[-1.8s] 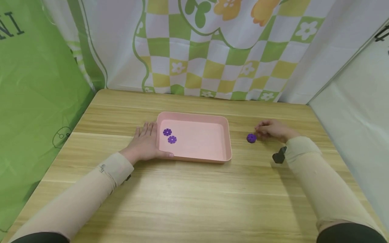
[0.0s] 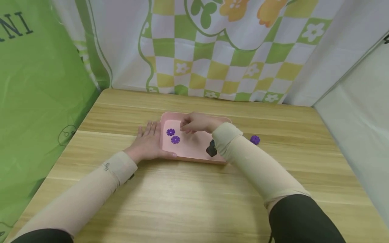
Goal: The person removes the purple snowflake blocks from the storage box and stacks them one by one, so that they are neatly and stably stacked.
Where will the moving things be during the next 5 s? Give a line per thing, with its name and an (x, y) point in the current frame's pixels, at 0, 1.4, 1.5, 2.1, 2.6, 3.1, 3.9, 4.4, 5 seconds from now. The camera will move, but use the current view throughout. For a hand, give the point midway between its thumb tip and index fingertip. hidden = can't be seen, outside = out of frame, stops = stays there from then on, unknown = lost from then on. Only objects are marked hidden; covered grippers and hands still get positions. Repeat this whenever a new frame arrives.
purple snowflake block: (176, 140) (175, 141) (176, 141) (183, 137) (196, 131) (211, 128) (228, 126) (244, 129) (255, 136)
right hand: (184, 130) (180, 141) (180, 141) (189, 133) (201, 128) (215, 125) (234, 123) (249, 128) (259, 134)

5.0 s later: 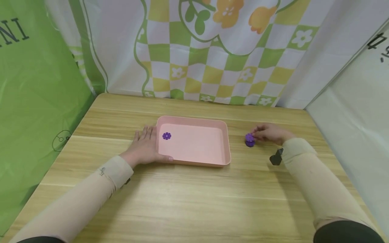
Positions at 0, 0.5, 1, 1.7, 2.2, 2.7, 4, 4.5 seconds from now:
right hand: (253, 136) (257, 137) (257, 138) (255, 138) (255, 139) (255, 135) (191, 124) (180, 129)

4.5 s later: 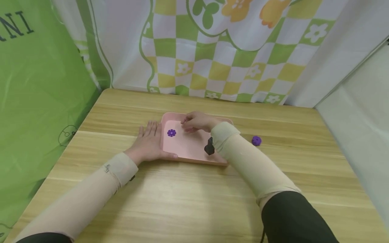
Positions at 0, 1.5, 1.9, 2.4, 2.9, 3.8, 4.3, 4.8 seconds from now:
purple snowflake block: (171, 133) (184, 129) (197, 124) (218, 120) (234, 120) (257, 130) (259, 135) (260, 138)
right hand: (185, 126) (189, 127) (202, 123) (223, 119) (238, 118) (261, 128) (263, 133) (263, 136)

